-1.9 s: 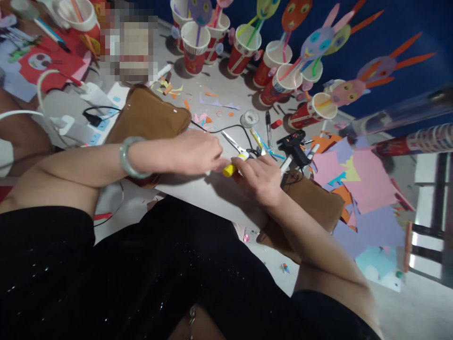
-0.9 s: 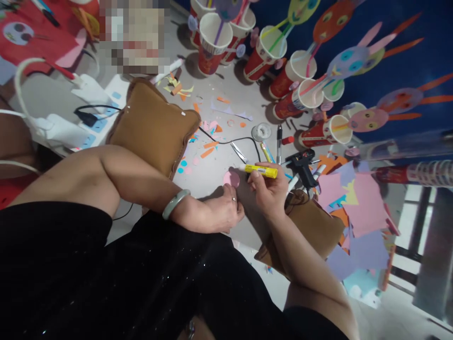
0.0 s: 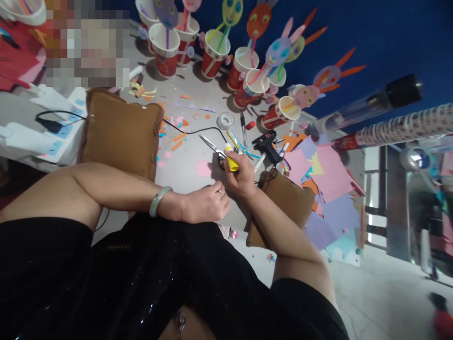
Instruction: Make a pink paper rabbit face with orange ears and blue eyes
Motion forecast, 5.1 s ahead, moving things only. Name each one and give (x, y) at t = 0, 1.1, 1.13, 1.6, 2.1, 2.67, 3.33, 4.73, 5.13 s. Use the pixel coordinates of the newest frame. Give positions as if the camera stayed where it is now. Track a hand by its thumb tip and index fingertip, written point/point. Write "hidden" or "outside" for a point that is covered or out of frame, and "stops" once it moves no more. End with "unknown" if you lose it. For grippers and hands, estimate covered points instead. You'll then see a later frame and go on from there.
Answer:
yellow glue stick: (231, 161) (304, 178) (302, 178) (310, 175) (324, 178) (329, 179) (291, 170) (203, 160) (197, 162)
left hand: (222, 201)/(221, 199) (164, 96)/(152, 104) (164, 96)/(152, 105) (164, 112)/(159, 121) (188, 130)/(183, 130) (209, 202)/(212, 183) (208, 207)/(214, 186) (205, 207)/(206, 205) (206, 210)/(207, 207)
right hand: (225, 164)/(222, 153) (292, 178)/(293, 167) (293, 179)/(295, 167) (299, 173)/(304, 168) (311, 172)/(314, 170) (322, 168)/(325, 172) (275, 169)/(274, 167) (203, 169)/(190, 164) (198, 173)/(184, 168)

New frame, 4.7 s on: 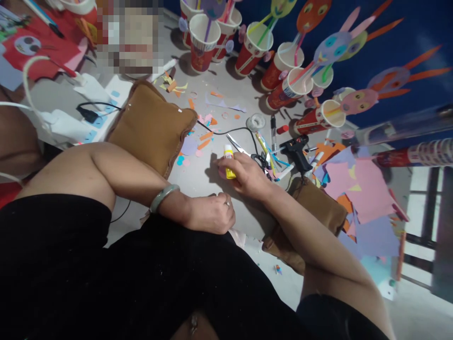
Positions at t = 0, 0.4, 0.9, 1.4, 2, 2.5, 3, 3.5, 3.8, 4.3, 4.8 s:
yellow glue stick: (229, 162) (224, 164) (194, 153) (215, 154) (212, 147) (239, 153) (262, 177) (265, 155) (274, 160) (273, 122) (267, 154)
small tape roll: (256, 122) (256, 122) (256, 122) (256, 122) (256, 122) (256, 122) (256, 122) (256, 122) (256, 122) (257, 123) (255, 157)
left hand: (227, 212)/(227, 210) (228, 216)/(228, 213) (227, 219)/(226, 216) (225, 218)/(223, 216) (226, 218)/(225, 217) (231, 211)/(234, 204) (223, 223)/(238, 195) stops
right hand: (227, 172)/(216, 165) (222, 176)/(209, 170) (197, 162)/(184, 159) (218, 166)/(202, 157) (214, 159)/(199, 154) (236, 165)/(224, 152) (251, 181)/(250, 164) (259, 156)/(256, 146) (266, 162)/(265, 147) (258, 133)/(261, 118) (257, 163)/(254, 149)

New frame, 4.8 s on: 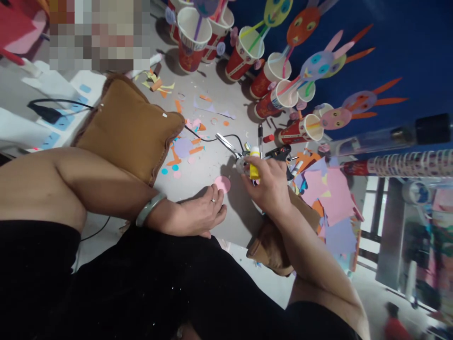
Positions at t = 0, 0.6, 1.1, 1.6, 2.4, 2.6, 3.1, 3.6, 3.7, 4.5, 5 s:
yellow glue stick: (254, 164) (219, 122) (205, 103) (241, 120) (242, 181) (250, 188) (259, 183) (237, 185) (235, 185) (230, 185) (231, 187)
small tape roll: (242, 166) (241, 183) (241, 183) (241, 183) (241, 183) (241, 183) (241, 183) hidden hidden hidden hidden
right hand: (245, 173)/(241, 159) (212, 138)/(208, 113) (204, 118)/(192, 92) (233, 132)/(229, 111) (232, 188)/(229, 178) (241, 192)/(237, 183) (252, 184)/(248, 173) (227, 185)/(230, 180) (224, 186)/(229, 181) (221, 186)/(224, 181) (221, 187)/(223, 182)

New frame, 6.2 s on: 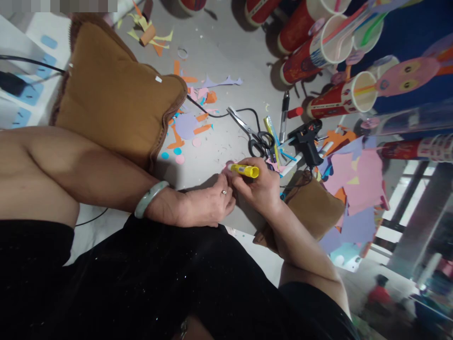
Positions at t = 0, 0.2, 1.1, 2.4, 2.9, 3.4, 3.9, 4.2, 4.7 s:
yellow glue stick: (244, 170) (242, 171) (254, 178) (252, 180) (254, 181) (275, 174) (253, 175) (287, 182) (316, 227)
right hand: (231, 172)/(238, 167) (230, 172)/(235, 168) (242, 177)/(246, 173) (238, 177)/(242, 175) (241, 177)/(247, 175) (256, 176)/(260, 161) (238, 176)/(239, 165) (259, 185)/(269, 171) (275, 218)/(299, 212)

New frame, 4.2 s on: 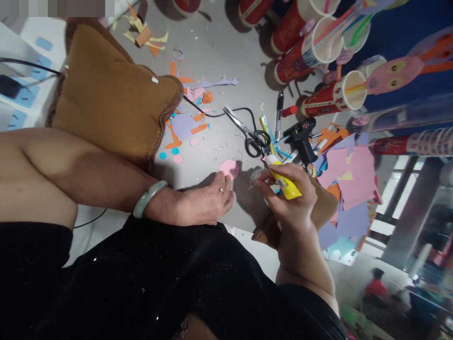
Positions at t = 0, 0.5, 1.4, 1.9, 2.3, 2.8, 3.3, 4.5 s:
yellow glue stick: (282, 178) (311, 221) (253, 178) (240, 172) (238, 172) (256, 169) (255, 186) (265, 176)
right hand: (256, 182)/(265, 168) (272, 214)/(295, 207) (240, 179)/(243, 172) (226, 173)/(231, 167) (224, 172)/(230, 166) (241, 168)/(245, 163) (243, 181)/(247, 179) (249, 173)/(256, 169)

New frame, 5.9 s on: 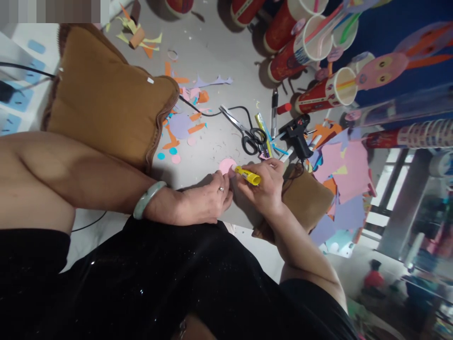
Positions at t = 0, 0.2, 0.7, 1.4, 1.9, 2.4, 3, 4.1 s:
yellow glue stick: (247, 175) (246, 178) (246, 178) (305, 195) (249, 180) (244, 181) (331, 178) (303, 168)
right hand: (237, 175)/(240, 173) (237, 175)/(240, 173) (236, 174)/(240, 173) (305, 201)/(309, 190) (245, 183)/(245, 176) (239, 180)/(239, 174) (327, 186)/(312, 170) (297, 172)/(304, 168)

